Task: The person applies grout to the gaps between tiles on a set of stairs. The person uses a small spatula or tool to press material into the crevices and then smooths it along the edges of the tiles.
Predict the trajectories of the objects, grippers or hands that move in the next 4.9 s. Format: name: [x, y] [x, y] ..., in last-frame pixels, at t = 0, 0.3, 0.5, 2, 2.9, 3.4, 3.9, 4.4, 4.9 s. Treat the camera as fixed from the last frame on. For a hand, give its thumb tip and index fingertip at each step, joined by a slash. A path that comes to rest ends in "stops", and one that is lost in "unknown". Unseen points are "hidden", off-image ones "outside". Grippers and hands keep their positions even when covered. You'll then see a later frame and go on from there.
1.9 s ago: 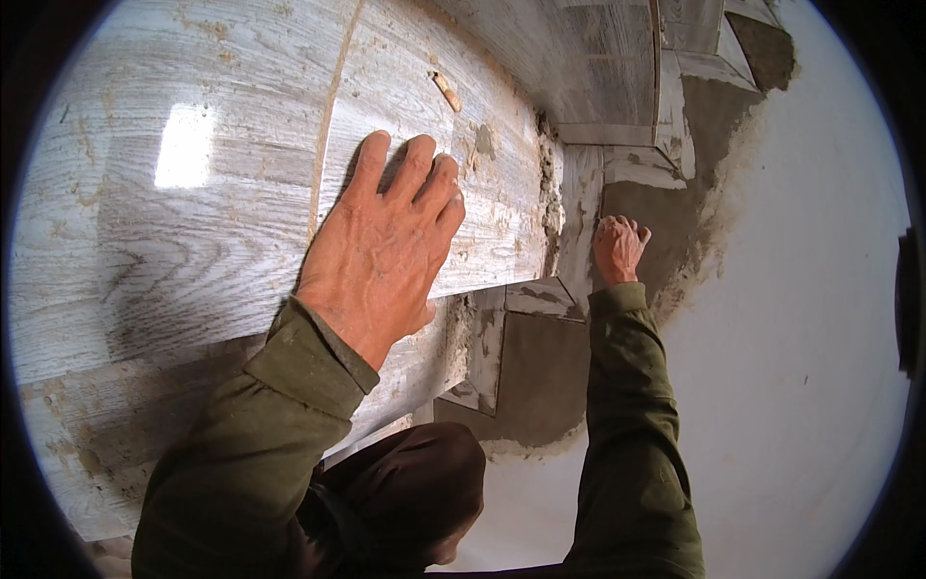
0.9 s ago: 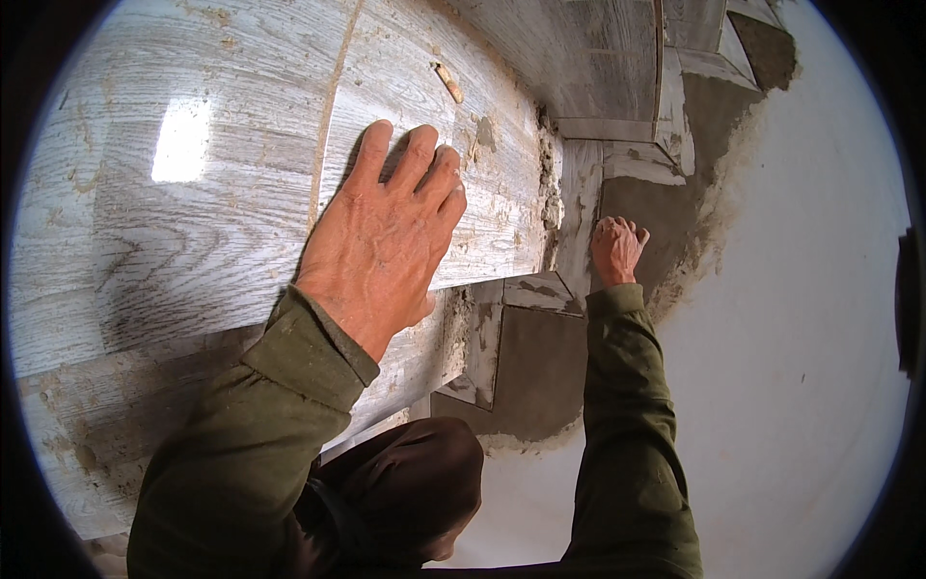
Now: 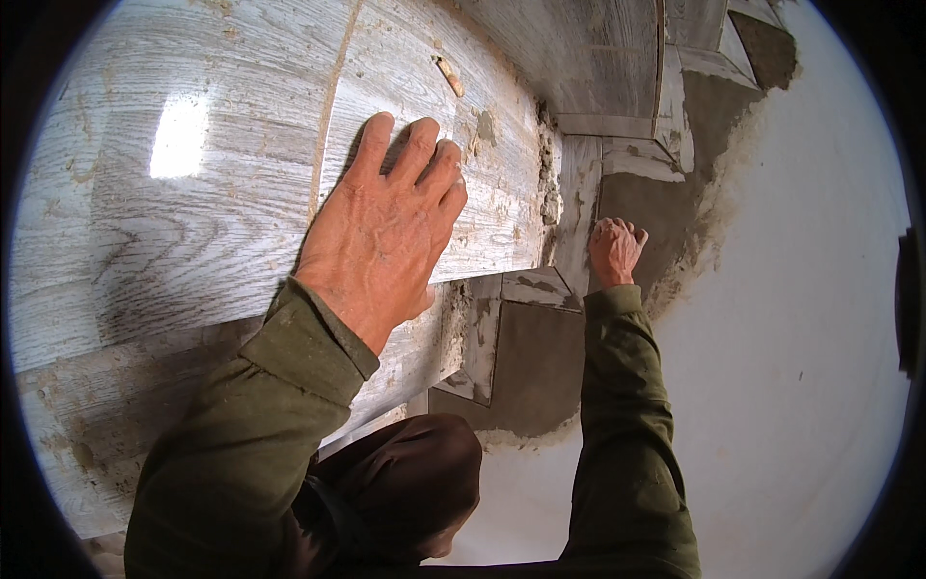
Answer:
right hand: [602, 227]/[603, 230] [602, 228]/[603, 232] [602, 230]/[603, 234] [601, 242]/[601, 244] [599, 249]/[600, 251] [598, 254]/[599, 256] [598, 258]/[598, 261] [598, 265]/[598, 269] [598, 273]/[598, 275]

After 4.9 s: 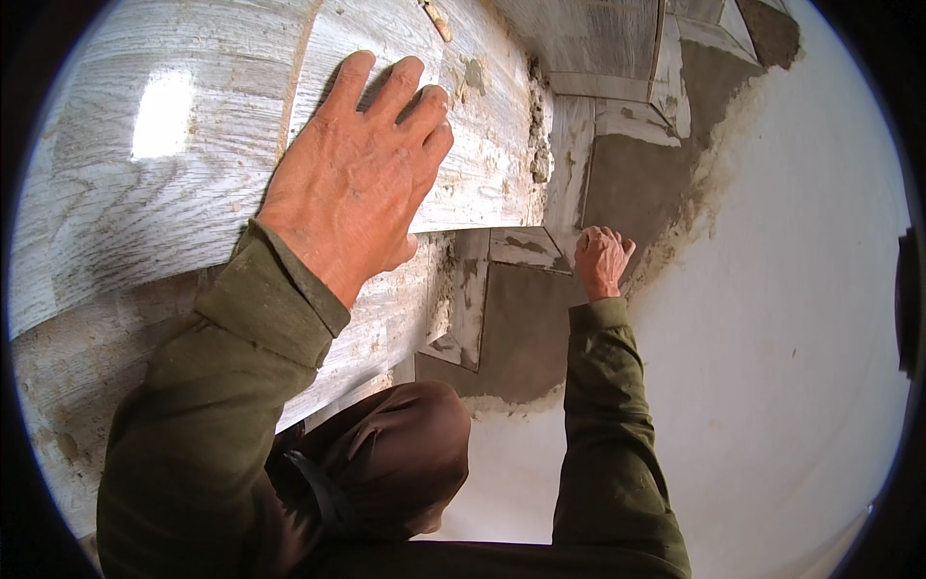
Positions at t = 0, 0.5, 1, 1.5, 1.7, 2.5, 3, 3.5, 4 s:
right hand: [589, 235]/[589, 238] [587, 243]/[587, 244] [586, 251]/[587, 252] [583, 258]/[584, 259] [583, 263]/[583, 264] [582, 273]/[582, 276] [581, 279]/[582, 281] stops

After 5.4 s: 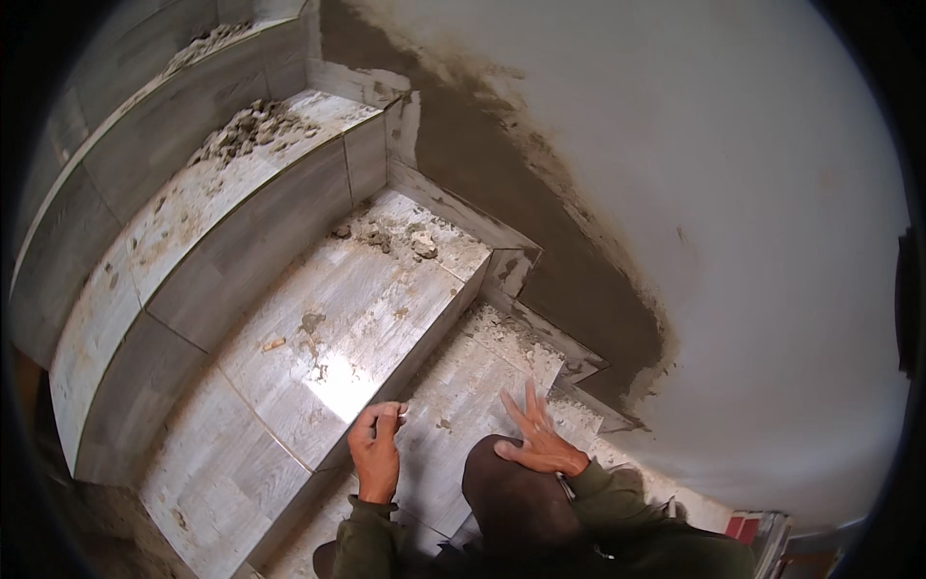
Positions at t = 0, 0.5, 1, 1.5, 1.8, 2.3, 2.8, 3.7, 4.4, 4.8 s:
small thin scraping tool: [402, 410] [384, 429] [429, 413] [422, 411] [425, 398] [433, 231] [425, 188] [424, 180] stops
left hand: [391, 408]/[403, 409] [379, 434]/[388, 435] [417, 412]/[409, 399] [417, 407]/[415, 404] [417, 393]/[415, 392] [330, 359]/[306, 340] stops
right hand: [491, 453]/[503, 395] [524, 446]/[516, 388] [435, 430]/[436, 406] [430, 415]/[426, 414] [433, 402]/[431, 406] [434, 231]/[440, 235] [425, 188]/[424, 193] [425, 181]/[425, 186] stops

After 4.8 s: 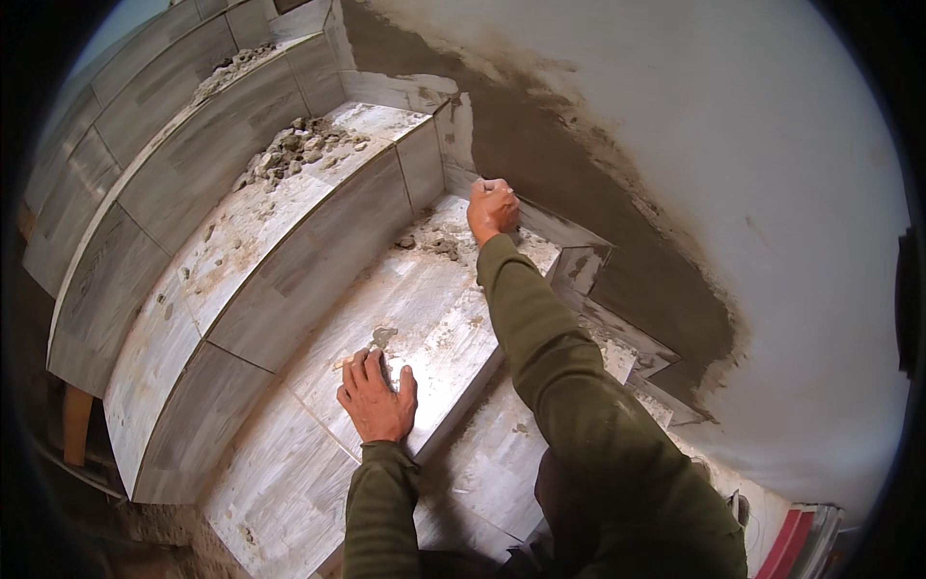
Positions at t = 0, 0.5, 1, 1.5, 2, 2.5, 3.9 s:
right hand: [480, 182]/[485, 189] [479, 182]/[484, 189] [480, 182]/[484, 189] [479, 182]/[482, 188] [481, 183]/[485, 190] [486, 185]/[491, 191] [496, 191]/[501, 198]

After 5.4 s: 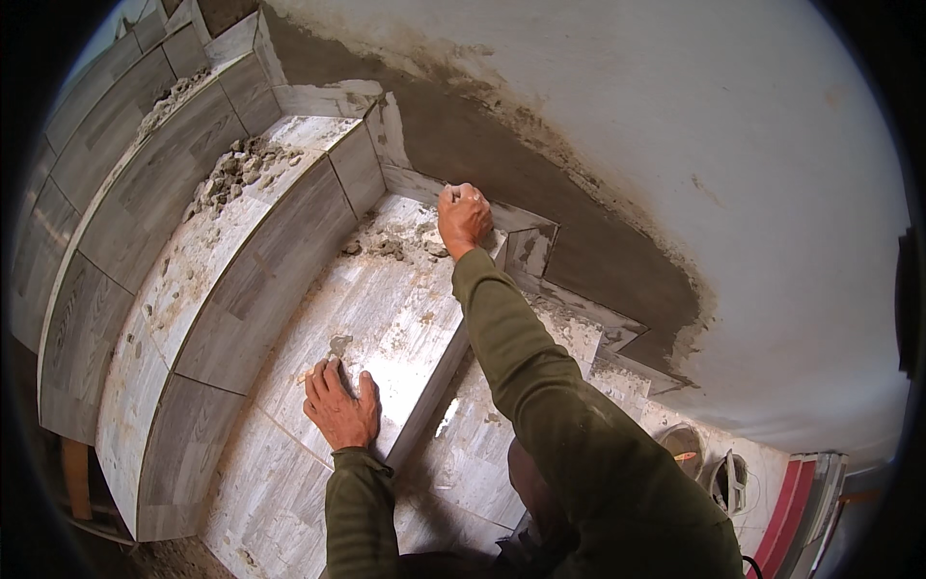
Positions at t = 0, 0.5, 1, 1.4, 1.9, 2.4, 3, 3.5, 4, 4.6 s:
small thin scraping tool: [447, 187] [451, 188] [457, 190] [460, 191] [468, 194] [474, 197] [482, 199] [490, 203] [498, 205] [510, 210]
right hand: [449, 188]/[454, 196] [454, 190]/[460, 198] [459, 193]/[465, 201] [463, 194]/[470, 203] [471, 197]/[477, 205] [478, 200]/[484, 208] [485, 205]/[493, 212] [493, 207]/[499, 215] [502, 210]/[508, 218] [513, 214]/[519, 223]

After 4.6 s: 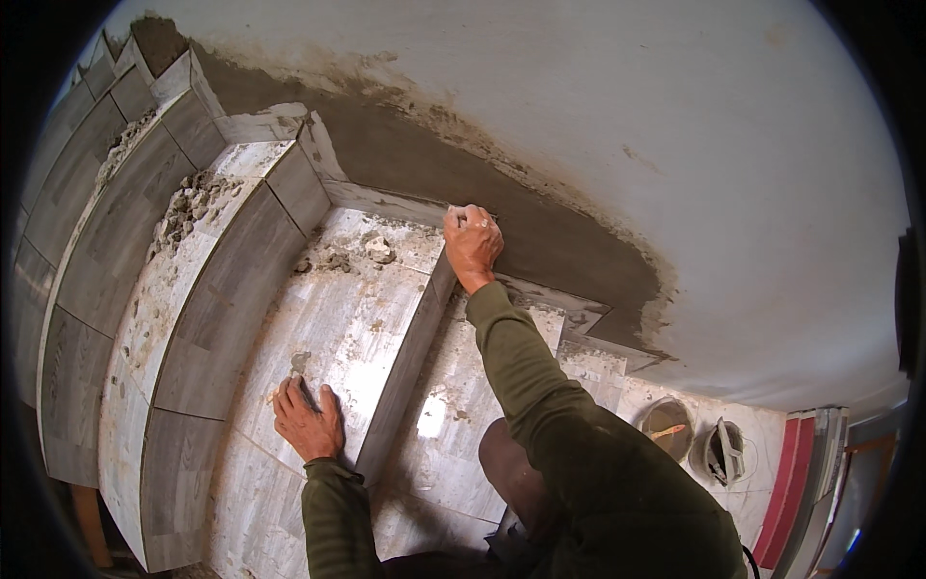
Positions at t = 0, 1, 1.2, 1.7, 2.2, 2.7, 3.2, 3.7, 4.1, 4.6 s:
small thin scraping tool: [450, 207] [469, 212] [476, 213] [486, 215] [500, 218] [467, 275] [379, 445] outside outside hidden
left hand: [324, 392]/[296, 379] [323, 392]/[296, 380] [325, 391]/[296, 379] [323, 392]/[296, 379] [326, 391]/[297, 379] [327, 391]/[299, 381] [373, 452]/[372, 439] outside [151, 569]/outside [51, 432]/[70, 458]
right hand: [453, 211]/[461, 219] [474, 216]/[482, 224] [480, 217]/[487, 225] [488, 221]/[498, 229] [506, 224]/[513, 231] [466, 272]/[474, 272] [381, 448]/[388, 442] outside unknown

